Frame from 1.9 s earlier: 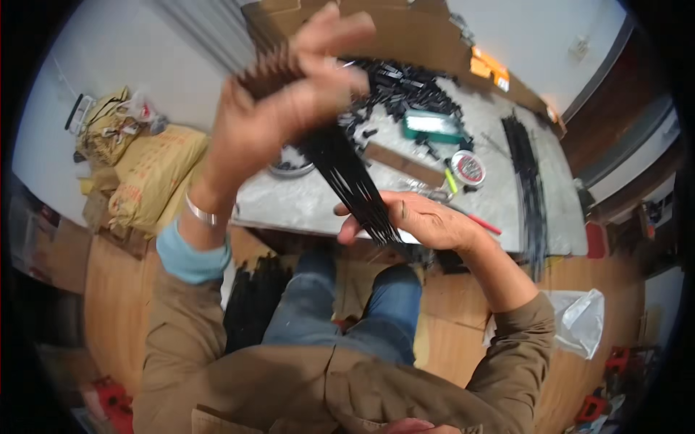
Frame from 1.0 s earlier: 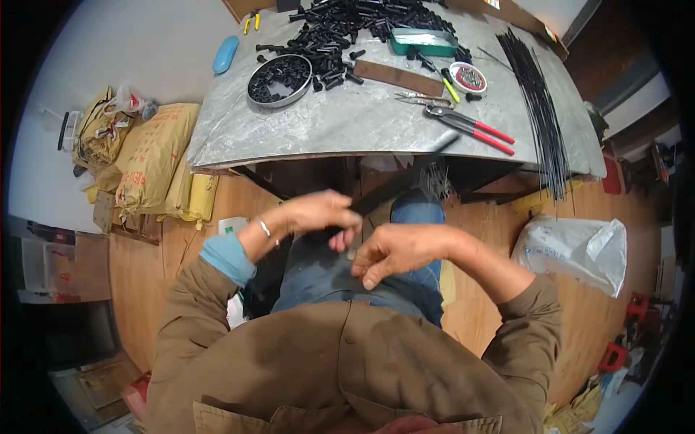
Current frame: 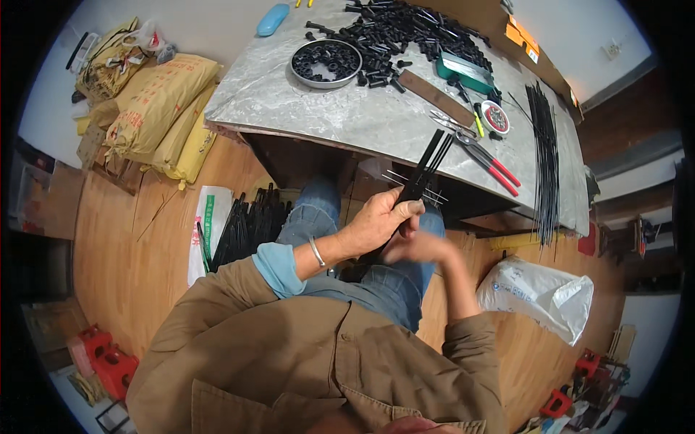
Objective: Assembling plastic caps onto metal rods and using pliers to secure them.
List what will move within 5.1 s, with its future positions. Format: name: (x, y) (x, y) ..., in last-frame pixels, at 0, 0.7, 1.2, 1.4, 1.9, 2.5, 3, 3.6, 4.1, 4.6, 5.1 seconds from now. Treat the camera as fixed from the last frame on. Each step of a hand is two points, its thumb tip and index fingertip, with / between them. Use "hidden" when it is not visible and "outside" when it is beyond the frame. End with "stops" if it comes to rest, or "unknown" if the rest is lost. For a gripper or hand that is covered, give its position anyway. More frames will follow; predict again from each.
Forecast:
bundle of black metal umbrella ribs: (404, 201) (390, 251) (387, 250) (385, 252) (390, 234) (401, 218) (404, 222) (396, 232) (392, 239) stops
long black plastic sleeve cap: hidden hidden hidden hidden hidden hidden hidden hidden (399, 141) (392, 157) (392, 161)
short black plastic cap: hidden hidden hidden hidden hidden hidden hidden hidden (408, 170) (404, 184) (407, 188)
left hand: (420, 202)/(419, 213) (419, 205)/(425, 190) (414, 204)/(424, 205) (409, 215)/(418, 205) (396, 58)/(393, 64) (378, 7)/(376, 5) (347, 33)/(337, 25) (361, 18)/(351, 15) (420, 160)/(421, 162) (412, 166)/(412, 168) (413, 173)/(413, 171)
right hand: (389, 260)/(386, 252) (444, 206)/(446, 199) (448, 226)/(439, 213) (401, 258)/(392, 240) (401, 212)/(392, 202) (407, 204)/(399, 196) (413, 205)/(404, 198) (408, 209)/(396, 203) (409, 208)/(397, 208) (403, 212)/(391, 207) (405, 213)/(394, 210)

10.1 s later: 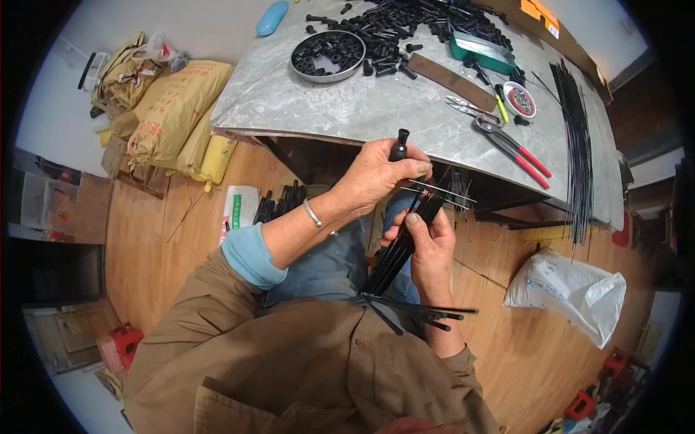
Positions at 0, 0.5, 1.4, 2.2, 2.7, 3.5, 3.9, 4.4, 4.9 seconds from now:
long black plastic sleeve cap: (400, 146) (389, 173) (384, 175) (381, 182) (412, 143) (426, 149) (429, 153) (430, 155) (426, 160)
left hand: (426, 165)/(427, 164) (413, 192)/(412, 181) (409, 190)/(413, 182) (405, 189)/(412, 189) (408, 99)/(434, 136) (437, 152)/(443, 166) (435, 160)/(445, 162) (430, 158)/(442, 165) (419, 201)/(423, 183)
right hand: (412, 213)/(407, 212) (411, 212)/(406, 203) (401, 216)/(391, 216) (402, 207)/(401, 193) (405, 207)/(408, 196) stops

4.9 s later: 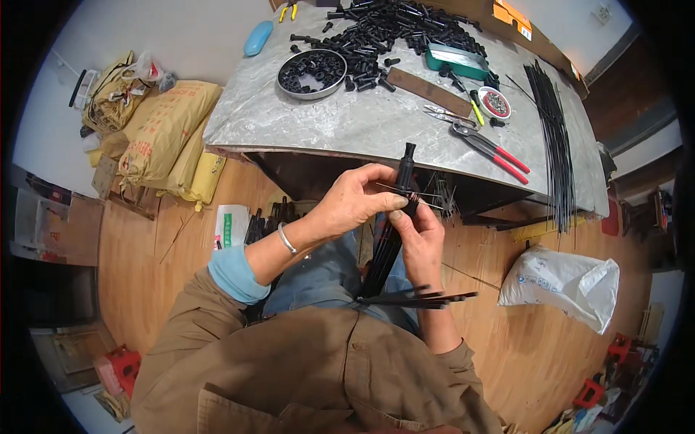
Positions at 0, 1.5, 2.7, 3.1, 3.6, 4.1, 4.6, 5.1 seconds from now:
long black plastic sleeve cap: (406, 165) (424, 167) (410, 160) (408, 160) (411, 162) (408, 162) (418, 168) (424, 177)
left hand: (402, 203)/(405, 187) (377, 192)/(397, 169) (403, 195)/(403, 177) (402, 194)/(401, 179) (403, 189)/(405, 174) (401, 194)/(401, 178) (408, 192)/(410, 182) (409, 202)/(418, 193)
right hand: (398, 209)/(395, 200) (409, 205)/(403, 197) (393, 201)/(398, 213) (386, 205)/(394, 216) (392, 205)/(396, 219) (392, 203)/(393, 214) (392, 208)/(396, 221) (396, 218)/(402, 229)

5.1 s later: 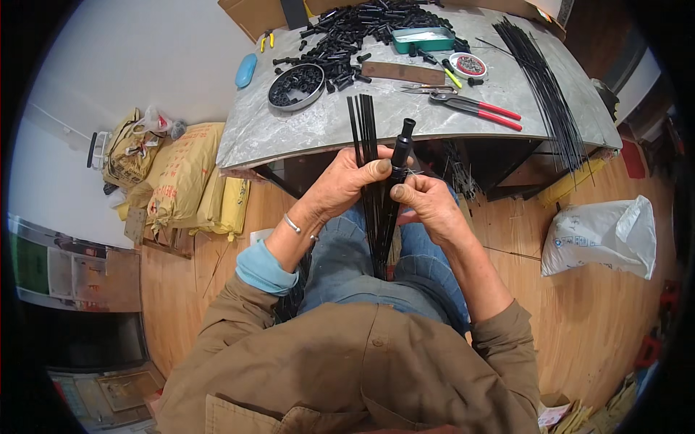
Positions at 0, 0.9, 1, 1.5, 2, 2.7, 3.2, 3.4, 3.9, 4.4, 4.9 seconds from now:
bundle of black metal umbrella ribs: (381, 222) (386, 215) (386, 213) (379, 209) (379, 205) (364, 203) (365, 203) (363, 203) (367, 206) stops
long black plastic sleeve cap: (403, 142) (409, 136) (399, 129) (384, 123) (384, 124) (367, 128) (369, 124) (368, 124) (375, 126) (376, 130) (380, 135)
red-handled pincer pliers: (474, 107) (474, 107) (474, 107) (474, 107) (474, 107) (468, 108) (436, 180) (432, 176) (433, 176) (426, 196) (426, 205)
left hand: (390, 164)/(403, 158) (394, 150)/(412, 158) (392, 143)/(411, 154) (381, 137)/(395, 149) (380, 143)/(395, 151) (361, 146)/(386, 160) (364, 137)/(387, 157) (363, 138)/(386, 157) (369, 141)/(390, 159) (363, 140)/(392, 168) (367, 148)/(398, 174)
right hand: (389, 187)/(400, 198) (395, 173)/(401, 159) (392, 165)/(400, 151) (397, 158)/(398, 154) (403, 157)/(398, 168) (483, 119)/(489, 114) (461, 198)/(464, 180) (460, 193)/(462, 173) (465, 187)/(467, 180) (451, 220)/(448, 210) (447, 253)/(442, 233)

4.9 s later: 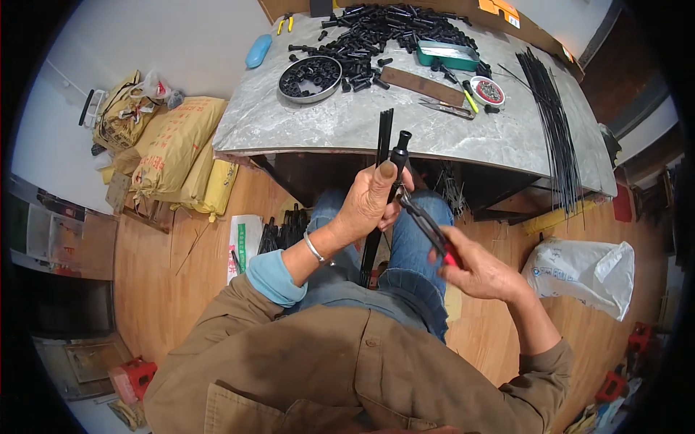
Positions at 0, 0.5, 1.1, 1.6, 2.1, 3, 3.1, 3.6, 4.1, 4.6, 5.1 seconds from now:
bundle of black metal umbrella ribs: (375, 226) (372, 222) (371, 227) (374, 228) (374, 225) (370, 222) (368, 221) (343, 195) (340, 177) (356, 209) (356, 214)
long black plastic sleeve cap: (400, 151) (394, 149) (398, 157) (409, 167) (412, 164) (399, 148) (394, 145) (339, 121) (347, 102) (375, 140) (379, 143)
red-handled pincer pliers: (428, 227) (426, 223) (422, 242) (426, 248) (423, 243) (425, 215) (426, 212) (402, 212) (386, 212) (427, 188) (424, 186)
left hand: (387, 164)/(408, 192) (381, 162)/(398, 187) (380, 167)/(401, 198) (389, 179)/(410, 206) (390, 171)/(412, 209) (383, 162)/(411, 188) (384, 160)/(406, 182) (355, 132)/(350, 152) (347, 119)/(367, 147) (361, 159)/(385, 187) (368, 163)/(390, 192)
right hand: (441, 278)/(438, 256) (441, 256)/(441, 247) (440, 264)/(432, 278) (435, 272)/(424, 282) (426, 265)/(432, 286) (439, 244)/(449, 244) (438, 240)/(447, 241) (347, 260)/(364, 250) (377, 234)/(391, 221) (461, 204)/(468, 183) (474, 200)/(468, 179)

